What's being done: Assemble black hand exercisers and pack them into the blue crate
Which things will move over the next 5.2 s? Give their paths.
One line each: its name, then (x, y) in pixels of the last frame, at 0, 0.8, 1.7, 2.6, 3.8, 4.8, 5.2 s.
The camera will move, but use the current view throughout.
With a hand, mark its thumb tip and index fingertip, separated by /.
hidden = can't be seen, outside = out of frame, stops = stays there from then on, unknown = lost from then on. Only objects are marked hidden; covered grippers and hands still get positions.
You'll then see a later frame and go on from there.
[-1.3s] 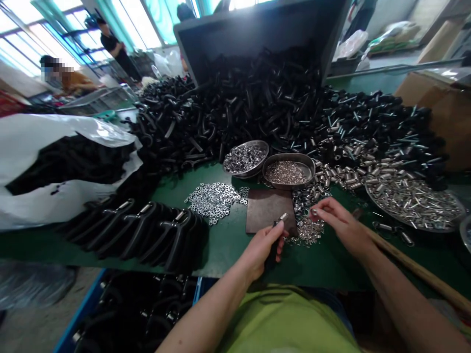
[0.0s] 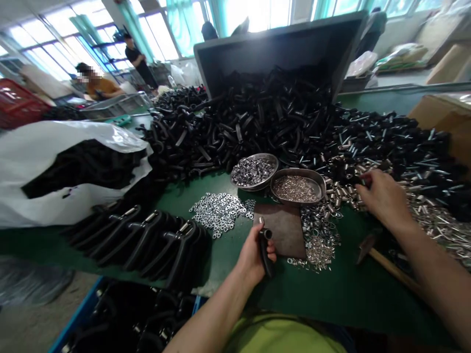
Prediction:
black exerciser handle with spring: (263, 247) (270, 252) (267, 237) (274, 237) (274, 238) (266, 241) (274, 246)
black adjustment knob screw: (366, 180) (284, 250) (282, 244) (277, 244) (276, 245) (255, 227) (261, 231)
left hand: (263, 224)/(270, 238) (267, 239)/(270, 248) (276, 238)/(262, 232) (281, 248)/(272, 228) (281, 252)/(277, 224) (251, 222)/(266, 234) (258, 225)/(277, 236)
right hand: (354, 184)/(355, 181) (284, 243)/(276, 239) (284, 235)/(279, 239) (425, 219)/(427, 225) (283, 231)/(278, 223) (301, 266)/(300, 272) (289, 238)/(288, 239)

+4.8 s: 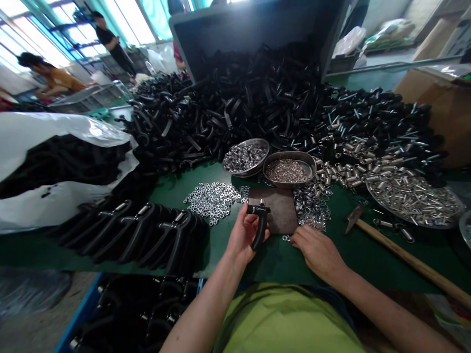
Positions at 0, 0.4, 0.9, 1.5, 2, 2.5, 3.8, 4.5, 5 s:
black exerciser handle with spring: (261, 221) (269, 224) (269, 221) (267, 215) (270, 220) (270, 218) (268, 211) (287, 217) (288, 219)
wooden-handled hammer: (397, 249) (397, 249) (397, 249) (397, 249) (381, 241) (341, 221) hidden hidden hidden
black adjustment knob screw: (249, 209) (256, 212) (259, 210) (268, 220) (274, 226) (274, 225) (277, 216) hidden hidden
left hand: (246, 204)/(260, 214) (253, 206)/(271, 215) (256, 203)/(271, 212) (278, 224)/(270, 204) (279, 233)/(268, 213) (280, 233)/(268, 213) (283, 220)/(264, 208) (200, 166)/(199, 164) (171, 161)/(166, 160)
right hand: (296, 241)/(294, 246) (283, 215)/(282, 216) (279, 211)/(280, 216) (276, 213)/(275, 211) (346, 228)/(346, 216) (331, 218)/(321, 203) unknown

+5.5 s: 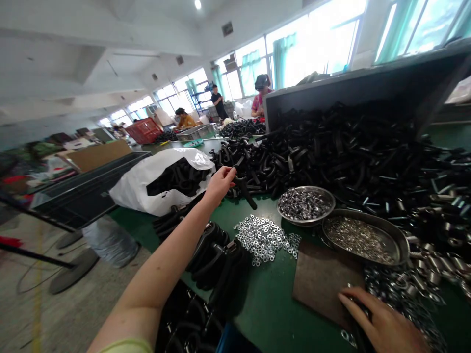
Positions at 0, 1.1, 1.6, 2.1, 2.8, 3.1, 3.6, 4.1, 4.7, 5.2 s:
black exerciser handle with spring: (359, 316) outside (346, 336) (345, 331) (330, 330) (334, 340) (331, 306) (334, 305) (336, 309) (344, 320)
black hooked exerciser handle: (240, 186) (324, 316) (313, 309) (313, 304) (308, 309) (314, 321) (318, 280) (323, 283) (320, 285) (313, 286)
left hand: (235, 171)/(237, 174) outside/(328, 289) (355, 350)/(318, 276) (348, 348)/(321, 273) (336, 342)/(311, 271) outside/(324, 289) (330, 293)/(326, 265) (332, 289)/(333, 274) (328, 290)/(331, 278) (371, 328)/(368, 308)
right hand: (358, 305)/(339, 295) (368, 349)/outside (365, 341)/(358, 330) (358, 318)/(348, 311) (323, 296)/(322, 307) (324, 309)/(325, 315) (392, 296)/(387, 299) outside outside unknown

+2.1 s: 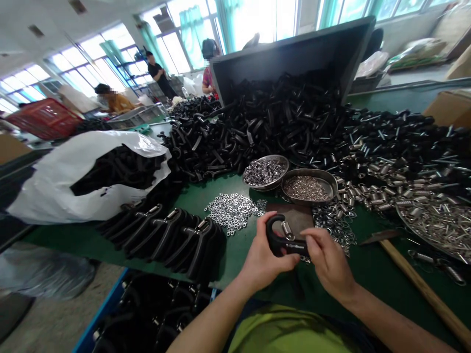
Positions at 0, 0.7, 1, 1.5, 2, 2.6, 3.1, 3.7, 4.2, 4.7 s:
black exerciser handle with spring: (296, 248) (287, 253) (291, 259) (290, 241) (292, 239) (293, 240) (298, 244) (290, 242) stops
black hooked exerciser handle: (272, 238) (270, 245) (275, 250) (280, 225) (284, 226) (280, 228) (275, 230) (276, 226) stops
left hand: (298, 258)/(279, 217) (292, 259)/(272, 219) (299, 269)/(282, 228) (289, 232)/(285, 213) (290, 229)/(291, 219) (287, 230)/(289, 221) (313, 242)/(312, 230) (277, 229)/(278, 233) stops
right hand: (304, 237)/(298, 237) (282, 233)/(282, 242) (283, 242)/(286, 247) (326, 219)/(324, 222) (445, 222)/(440, 226) (453, 213)/(447, 220) unknown

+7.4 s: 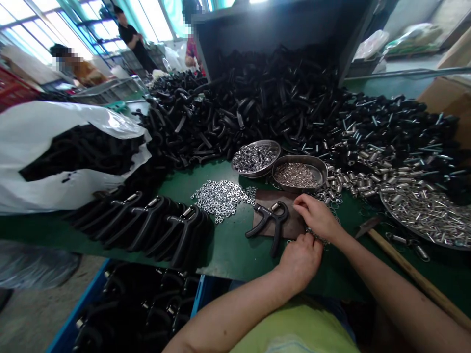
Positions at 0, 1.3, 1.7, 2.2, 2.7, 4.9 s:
black exerciser handle with spring: (263, 218) hidden hidden (265, 211) (266, 210) (175, 226)
black hooked exerciser handle: (279, 226) (278, 223) (279, 223) (280, 223) (281, 222) (189, 228)
wooden-handled hammer: (408, 269) (408, 269) (406, 267) (341, 235) (332, 206) hidden
left hand: (316, 249)/(316, 248) (279, 216)/(279, 217) (276, 215)/(275, 216) (275, 213)/(272, 209) (275, 213)/(270, 209) (167, 241)/(166, 230)
right hand: (297, 205)/(295, 207) (293, 210)/(286, 202) (384, 261)/(391, 254) (340, 227)/(329, 213) (319, 206)/(311, 183) unknown

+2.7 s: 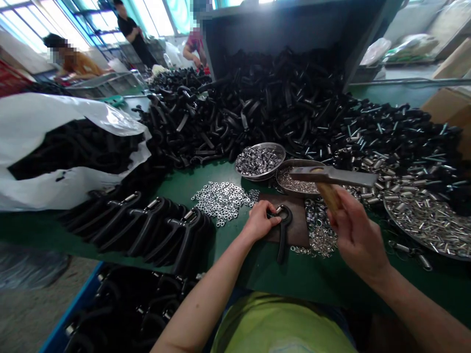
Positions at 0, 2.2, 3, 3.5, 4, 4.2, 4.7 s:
black exerciser handle with spring: (269, 216) (175, 231) (283, 243) (282, 238) (282, 243) (282, 231) (285, 235)
black hooked exerciser handle: (284, 228) (189, 233) (274, 249) (274, 246) (277, 254) (274, 243) (278, 246)
wooden-handled hammer: (342, 218) hidden hidden (393, 267) stops
assembled black hand exerciser: hidden (186, 247) (265, 225) (261, 225) (258, 235) (250, 217) (253, 221)
black adjustment knob screw: hidden hidden (297, 258) (299, 258) (295, 263) (303, 248) (305, 255)
left hand: (279, 220)/(274, 215) (167, 248)/(167, 235) (276, 240)/(274, 245) (279, 239)/(271, 243) (280, 241)/(271, 244) (280, 238)/(272, 238) (281, 240)/(272, 242)

